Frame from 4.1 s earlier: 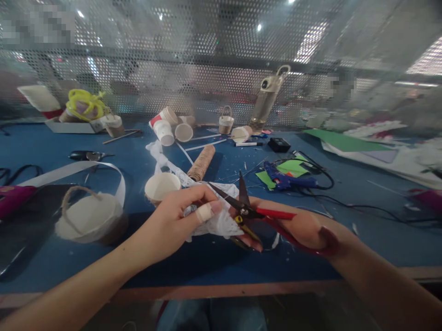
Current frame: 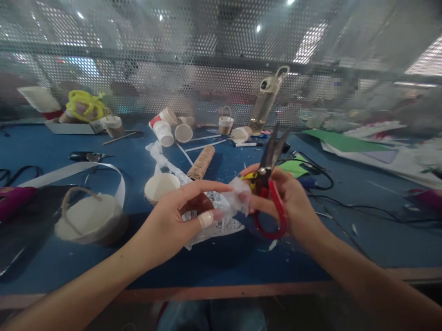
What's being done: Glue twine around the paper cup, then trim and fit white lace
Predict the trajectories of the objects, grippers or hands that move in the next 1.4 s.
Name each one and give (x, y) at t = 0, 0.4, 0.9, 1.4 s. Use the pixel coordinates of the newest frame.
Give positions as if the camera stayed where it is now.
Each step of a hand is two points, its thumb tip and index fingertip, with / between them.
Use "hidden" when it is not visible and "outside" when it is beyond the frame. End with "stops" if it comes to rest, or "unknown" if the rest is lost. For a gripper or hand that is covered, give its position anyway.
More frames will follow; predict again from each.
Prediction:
red and yellow handled scissors: (264, 179) (319, 153) (253, 188) (236, 195)
short white lace piece: (238, 198) (275, 176) (245, 210) (239, 210)
left hand: (220, 212)/(231, 190) (208, 204)/(223, 191) (212, 206)/(229, 203) (210, 212)/(217, 212)
right hand: (239, 200)/(245, 178) (300, 151)/(297, 166) (240, 193)/(243, 180) (241, 193)/(235, 191)

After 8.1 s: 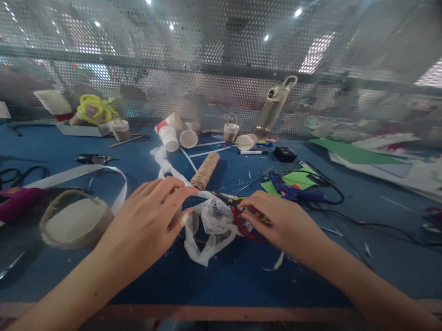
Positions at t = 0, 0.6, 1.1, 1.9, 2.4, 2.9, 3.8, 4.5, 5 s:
red and yellow handled scissors: (242, 210) (244, 210) (245, 209) (255, 201) (263, 196) stops
short white lace piece: (227, 226) (227, 226) (227, 226) (227, 226) (240, 225) (237, 223) (238, 233) (236, 232) (226, 231)
long white lace strip: (211, 216) (211, 216) (211, 216) (216, 214) (213, 196) (227, 159) (204, 191) (178, 157) (181, 163)
twine-wrapped paper cup: (168, 190) (183, 186) (176, 184) (170, 189) stops
left hand: (186, 206)/(197, 191) (178, 210)/(209, 203) (179, 208)/(205, 202) (193, 219)/(211, 216) (210, 235)/(215, 235) (217, 263)/(215, 265) (211, 295)/(215, 295) (206, 296)/(211, 288) (215, 276)/(219, 266)
right hand: (246, 213)/(242, 211) (247, 215)/(244, 204) (252, 215)/(247, 205) (227, 208)/(225, 198) (220, 186)/(225, 189) (239, 135)/(241, 138) (221, 205)/(207, 212) (189, 162)/(176, 159) (223, 200)/(203, 204)

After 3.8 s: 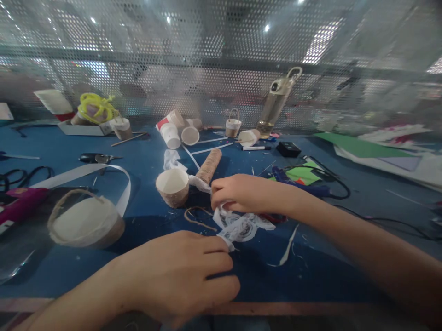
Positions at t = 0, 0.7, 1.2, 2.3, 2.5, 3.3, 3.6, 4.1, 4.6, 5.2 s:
short white lace piece: (243, 230) (241, 229) (231, 228) (241, 216) (242, 216) (227, 218) (225, 229) (236, 218) (232, 220) (234, 213)
long white lace strip: (207, 188) (181, 155) (184, 161) stops
left hand: (218, 291)/(221, 292) (213, 293)/(218, 284) (221, 273)/(225, 263) (200, 242)/(223, 234) (203, 243)/(224, 235) (208, 220)/(215, 213) (218, 238)/(219, 224) (218, 229)/(225, 225) (230, 226)/(227, 212) (220, 228)/(227, 230)
right hand: (225, 202)/(211, 209) (193, 159)/(179, 157) (228, 197)/(207, 202) (218, 282)/(203, 261) (220, 279)/(204, 261) (236, 211)/(232, 212) (236, 225)/(233, 224) (245, 216)/(235, 210) (245, 218)/(235, 209) (253, 204)/(262, 210)

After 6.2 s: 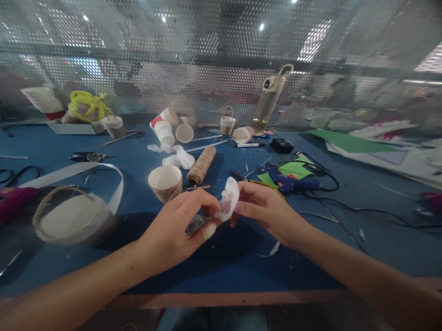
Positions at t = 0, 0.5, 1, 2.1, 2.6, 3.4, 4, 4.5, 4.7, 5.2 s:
short white lace piece: (226, 204) (223, 217) (226, 216) (225, 220) (236, 210) (220, 228) (218, 207) stops
left hand: (209, 218)/(217, 215) (223, 225)/(219, 223) (222, 217)/(215, 209) (217, 213)/(213, 203) (214, 210)/(215, 203) (212, 218)/(223, 215) (206, 209)/(223, 185) stops
right hand: (232, 206)/(231, 205) (229, 206)/(238, 203) (234, 214)/(239, 191) (238, 206)/(238, 196) (238, 191)/(236, 171) (233, 200)/(230, 188) (238, 198)/(230, 181) (239, 203)/(229, 179) (242, 200)/(233, 181) (230, 211)/(236, 178)

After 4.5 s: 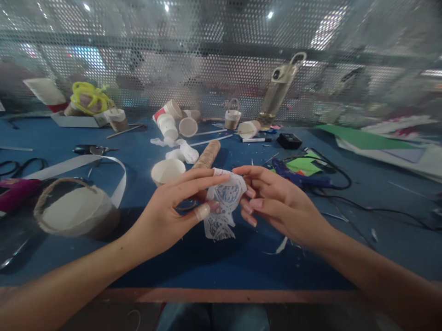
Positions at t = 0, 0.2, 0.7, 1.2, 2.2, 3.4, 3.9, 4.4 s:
short white lace piece: (224, 202) (223, 203) (221, 201) (221, 203) (230, 204) (236, 201) stops
left hand: (211, 204)/(230, 180) (210, 204)/(230, 180) (212, 204)/(230, 177) (210, 204)/(229, 184) (220, 202)/(217, 194) (225, 215)/(237, 201) (228, 226)/(244, 189) (230, 224)/(243, 184)
right hand: (247, 199)/(236, 173) (249, 196)/(241, 176) (237, 207)/(244, 172) (239, 204)/(238, 193) (239, 201)/(239, 184) (241, 204)/(242, 176) (239, 204)/(243, 184) (235, 206)/(238, 177)

